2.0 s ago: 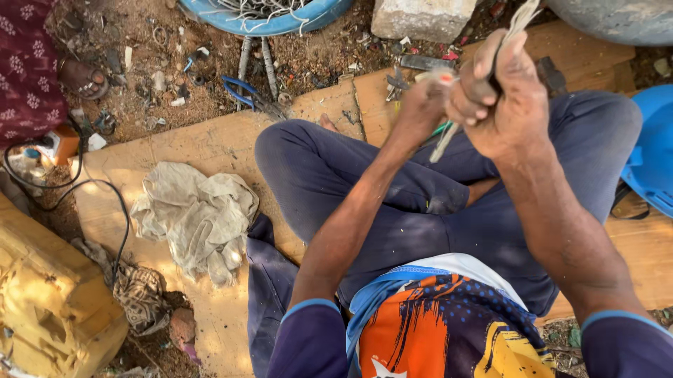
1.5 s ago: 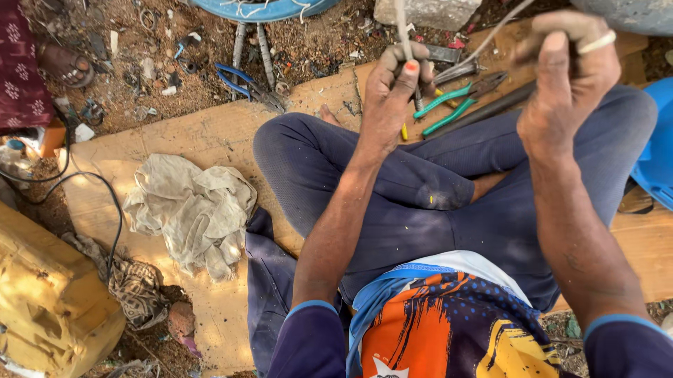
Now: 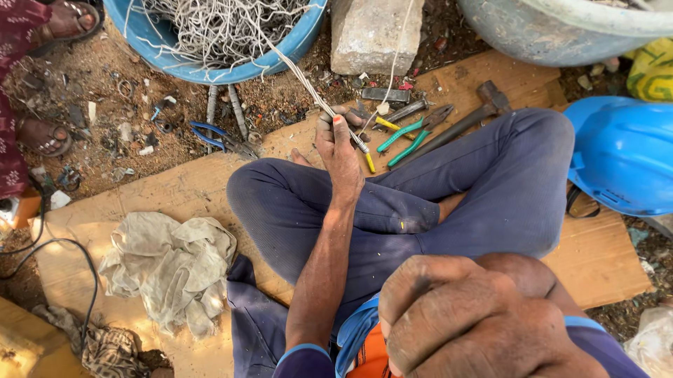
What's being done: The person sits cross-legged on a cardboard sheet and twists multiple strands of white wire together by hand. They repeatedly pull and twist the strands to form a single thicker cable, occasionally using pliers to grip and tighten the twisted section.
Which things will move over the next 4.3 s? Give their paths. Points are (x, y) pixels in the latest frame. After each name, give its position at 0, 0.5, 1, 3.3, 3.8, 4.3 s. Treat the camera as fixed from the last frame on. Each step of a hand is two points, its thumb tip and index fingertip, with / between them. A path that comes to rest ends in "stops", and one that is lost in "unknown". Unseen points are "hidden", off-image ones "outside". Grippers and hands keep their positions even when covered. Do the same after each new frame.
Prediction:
bundle of white wire strands: (324, 107) (321, 103) (286, 104) (303, 81) (337, 78) (294, 111)
left hand: (339, 118)/(346, 110) (338, 119)/(346, 113) (302, 111)/(308, 102) (320, 97)/(328, 84) (361, 106)/(345, 67) (271, 108)/(305, 107)
right hand: outside (463, 278)/(468, 300) (387, 133)/(392, 140) (388, 47)/(381, 48) (383, 96)/(381, 85) (372, 136)/(366, 122)

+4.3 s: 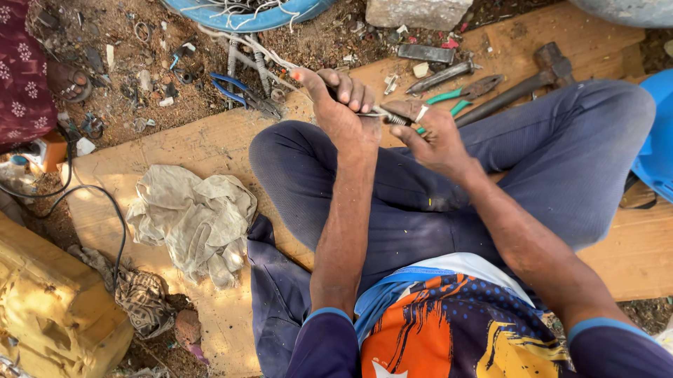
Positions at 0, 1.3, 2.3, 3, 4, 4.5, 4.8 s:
bundle of white wire strands: (321, 84) outside outside outside outside outside outside
green-handled pliers: (461, 97) (461, 97) (468, 63) outside outside (466, 43) (446, 101)
left hand: (296, 80)/(333, 80) outside outside outside outside outside outside
right hand: (404, 116)/(398, 99) (452, 126)/(422, 103) (460, 90)/(441, 70) (486, 33)/outside (477, 15)/outside (475, 80)/(492, 76) (450, 120)/(439, 141)

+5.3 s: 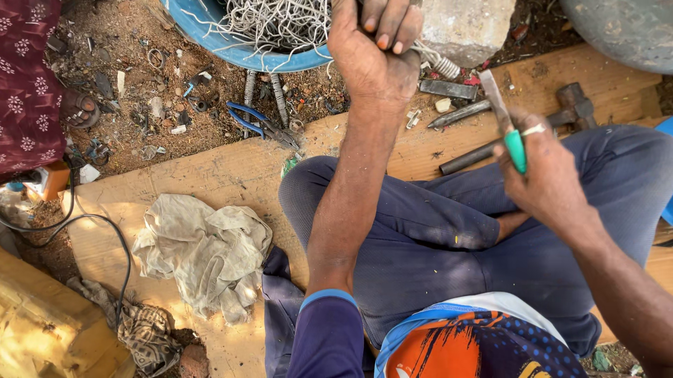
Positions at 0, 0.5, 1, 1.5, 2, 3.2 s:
bundle of white wire strands: (412, 44) (413, 47) (415, 47) (418, 46) (419, 45) (453, 81)
green-handled pliers: (507, 128) (502, 94) (503, 92) (502, 89) (501, 86) (497, 194)
left hand: outside/(359, 16) outside/(364, 22) outside/(377, 28) outside/(369, 28) outside/(367, 28) outside/(411, 32)
right hand: (496, 148)/(507, 122) (519, 117)/(521, 69) (517, 112)/(520, 65) (517, 105)/(525, 65) (512, 110)/(518, 64) (522, 219)/(501, 242)

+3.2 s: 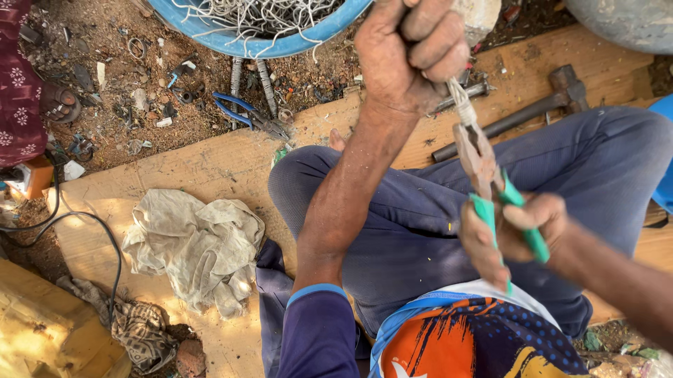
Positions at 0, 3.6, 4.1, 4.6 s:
bundle of white wire strands: (447, 73) (453, 42) hidden hidden
green-handled pliers: (492, 189) (486, 154) (463, 163) (482, 176)
left hand: outside/(403, 23) outside unknown
right hand: (517, 214)/(497, 237) (502, 199)/(456, 165) (465, 228)/(439, 174) (487, 243)/(446, 191)

